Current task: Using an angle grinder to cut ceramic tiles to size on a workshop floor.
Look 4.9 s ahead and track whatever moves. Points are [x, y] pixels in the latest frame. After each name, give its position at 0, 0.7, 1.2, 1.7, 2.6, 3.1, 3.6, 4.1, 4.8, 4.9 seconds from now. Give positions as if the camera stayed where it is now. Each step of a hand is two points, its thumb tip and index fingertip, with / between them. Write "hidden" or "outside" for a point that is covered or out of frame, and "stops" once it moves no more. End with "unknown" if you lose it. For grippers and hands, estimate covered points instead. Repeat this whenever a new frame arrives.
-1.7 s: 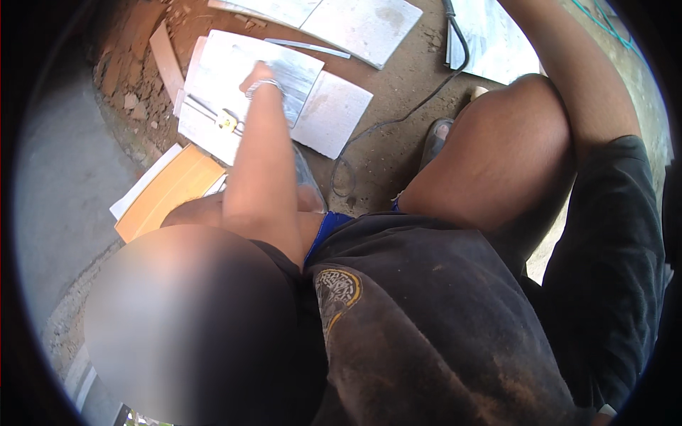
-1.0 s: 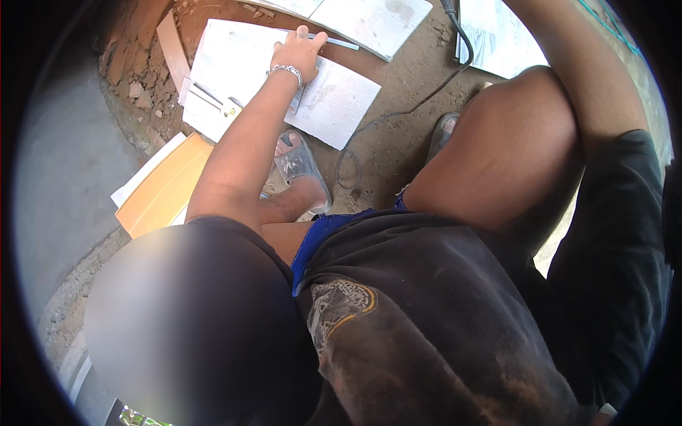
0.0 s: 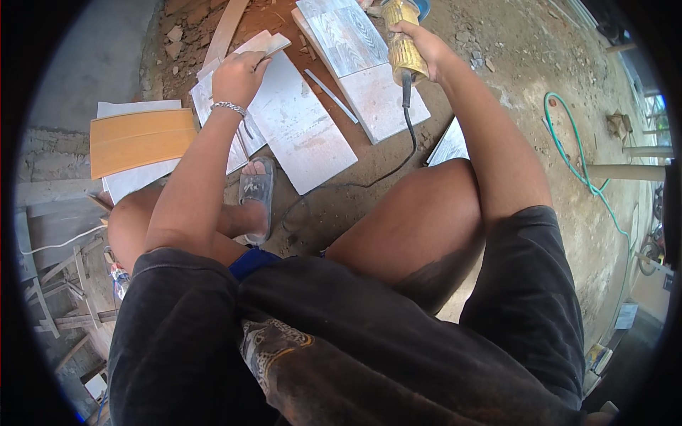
yellow angle grinder: [403, 32] [403, 42] [398, 51] [295, 25] [276, 54] [273, 54] [275, 55] [276, 58] [281, 65] [281, 65]
grey wood-grain tile: [261, 48] [279, 80] [283, 89] [281, 89] [277, 94] stops
left hand: [268, 60]/[263, 55] [317, 114]/[315, 107] [303, 101]/[301, 92] [270, 75]/[270, 72] [270, 49]/[275, 54] [268, 49]/[273, 55] [270, 50]/[274, 56] [272, 53]/[275, 58] [274, 59]/[278, 67] [272, 71]/[273, 75]
right hand: [388, 28]/[389, 41] [388, 28]/[388, 43] [378, 48]/[388, 63] [284, 35]/[305, 39] [267, 66]/[286, 65] [263, 68]/[285, 66] [267, 68]/[286, 67] [264, 71]/[287, 71] [270, 76]/[292, 77] [271, 77]/[293, 78]

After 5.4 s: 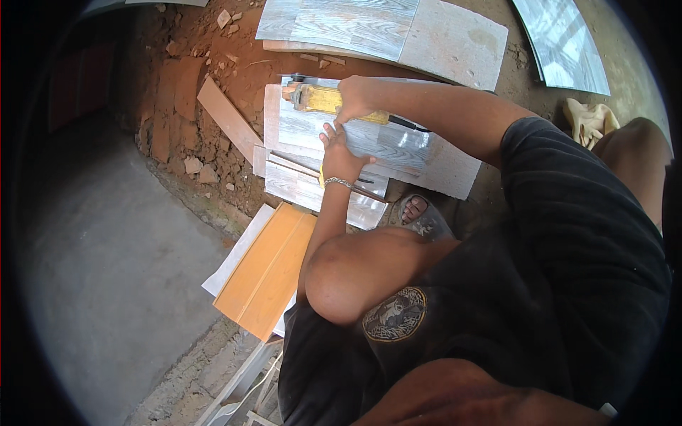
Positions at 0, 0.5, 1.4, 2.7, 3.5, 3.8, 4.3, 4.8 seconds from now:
yellow angle grinder: [331, 101] [343, 104] [363, 106] [394, 112] [412, 116] [419, 119] [432, 123] [438, 126]
right hand: [344, 121]/[355, 102] [354, 122]/[364, 106] [377, 126]/[387, 108] [407, 136]/[416, 116] [426, 140]/[434, 120] [433, 142]/[441, 122] [443, 147]/[451, 131] [449, 152]/[457, 132]

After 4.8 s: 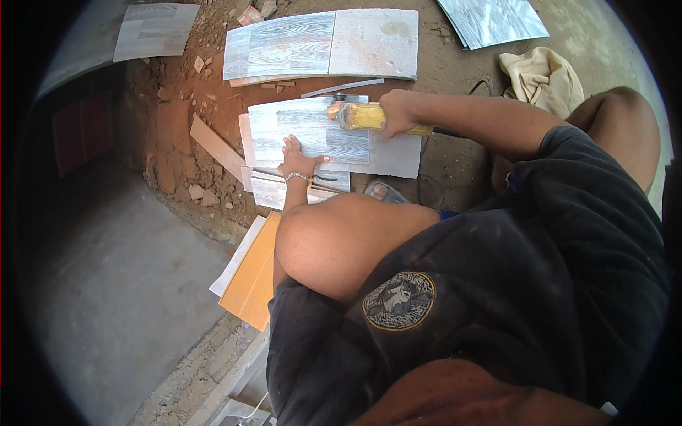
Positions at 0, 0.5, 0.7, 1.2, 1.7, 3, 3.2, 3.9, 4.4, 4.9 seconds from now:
yellow angle grinder: [376, 117] [337, 115] [344, 115] [364, 115] [374, 115] [354, 112] [332, 111] [279, 111] [261, 57] outside
right hand: [389, 137]/[397, 118] [350, 133]/[360, 117] [358, 133]/[368, 116] [377, 134]/[387, 116] [387, 135]/[396, 117] [365, 130]/[375, 111] [345, 128]/[356, 106] [288, 123]/[298, 107] [272, 65]/[284, 60] outside

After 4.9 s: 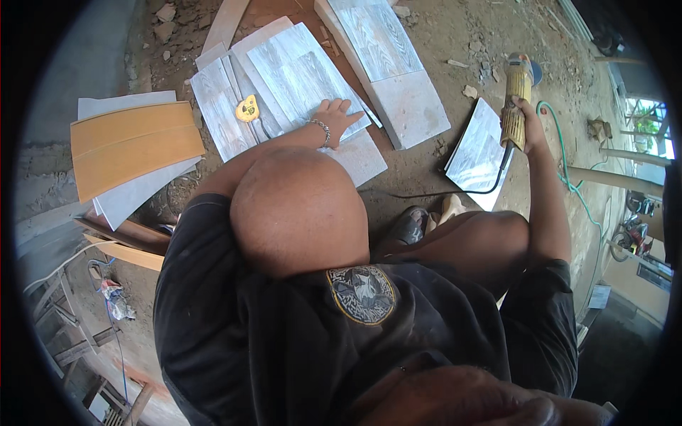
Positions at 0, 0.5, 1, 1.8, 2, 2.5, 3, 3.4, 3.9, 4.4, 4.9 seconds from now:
yellow angle grinder: [517, 98] [517, 97] [522, 99] [515, 91] [514, 94] [514, 104] [499, 54] [490, 38] [458, 76] [426, 108] [421, 101]
grey wood-grain tile: [305, 81] [304, 76] [297, 67] [285, 42] [290, 41] [296, 80] [301, 88] stops
left hand: [339, 150]/[363, 114] [348, 140]/[369, 110] [343, 120]/[359, 95] [295, 58]/[278, 57] [310, 53]/[287, 51] [334, 136]/[326, 126] [458, 118]/[437, 94] [452, 126]/[411, 103] [418, 306]/[394, 284] [392, 297]/[388, 289] [376, 286]/[369, 270]
right hand: [514, 98]/[505, 105] [514, 101]/[505, 107] [519, 103]/[510, 108] [515, 91]/[502, 97] [514, 96]/[502, 102] [513, 106]/[503, 112] [505, 50]/[481, 51] [480, 30]/[459, 33] [452, 93]/[462, 94] [406, 116]/[424, 122] [401, 117]/[421, 116]

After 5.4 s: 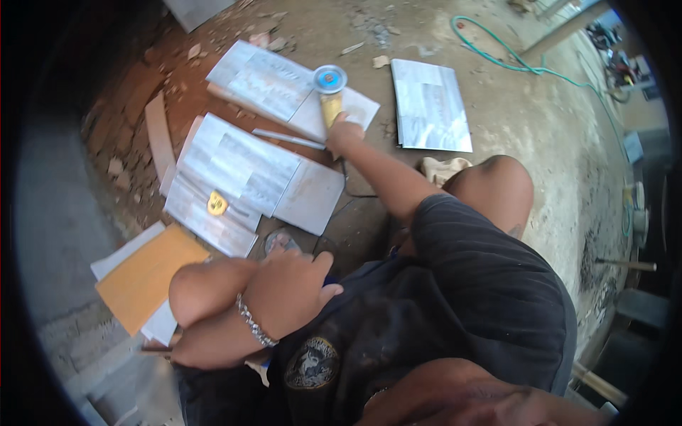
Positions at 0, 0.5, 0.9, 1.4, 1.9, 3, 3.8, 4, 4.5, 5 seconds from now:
yellow angle grinder: [332, 106] [332, 102] [329, 111] [333, 112] [332, 113] [328, 123] stops
grey wood-grain tile with dusty streaks: [261, 79] [261, 79] [261, 79] [261, 79] [261, 79] [261, 79] [279, 84] [279, 85] [261, 79] [209, 91]
left hand: [335, 291]/[322, 270] [328, 289]/[319, 258] [335, 283]/[320, 264] [350, 284]/[331, 267] [347, 282]/[329, 266] [344, 276]/[328, 260] [282, 237]/[272, 213] [278, 236]/[275, 214] [309, 239]/[305, 221] [324, 227]/[320, 220]
right hand: [332, 143]/[349, 112] [329, 139]/[341, 115] [330, 143]/[348, 115] [327, 136]/[351, 125] [328, 136]/[350, 127] [291, 152]/[307, 144] [271, 62]/[285, 60] [269, 53]/[282, 54] [253, 39]/[265, 39] [223, 50]/[235, 56]

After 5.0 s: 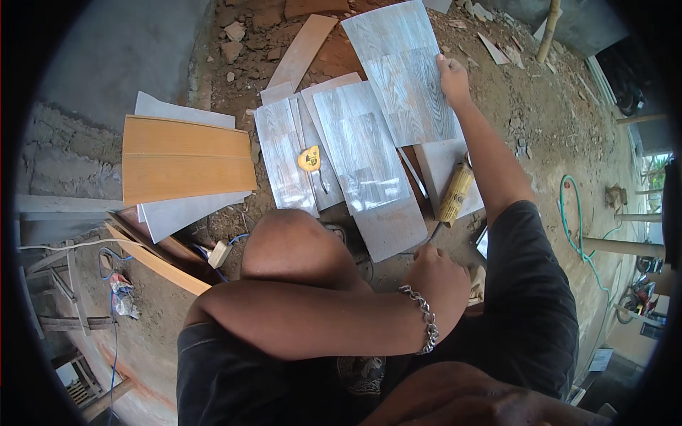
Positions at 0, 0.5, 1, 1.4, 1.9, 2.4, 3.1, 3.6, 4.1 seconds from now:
grey wood-grain tile with dusty streaks: [400, 72] [376, 98] [444, 116] [462, 185] [510, 250] [521, 252] [471, 171] [478, 152] [366, 160]
left hand: [443, 287]/[441, 278] [441, 293]/[441, 281] [439, 316]/[429, 302] [463, 260]/[442, 245] [452, 224]/[458, 197] [465, 283]/[489, 214] [318, 171]/[313, 149] [351, 210]/[337, 181] [332, 188]/[331, 179]
right hand: [436, 55]/[436, 67] [393, 65]/[405, 66] [485, 96]/[469, 101] [525, 164]/[503, 161] [542, 168]/[527, 157] [540, 165]/[530, 162] [518, 165]/[503, 162] [518, 143]/[511, 148] [389, 119]/[390, 125]

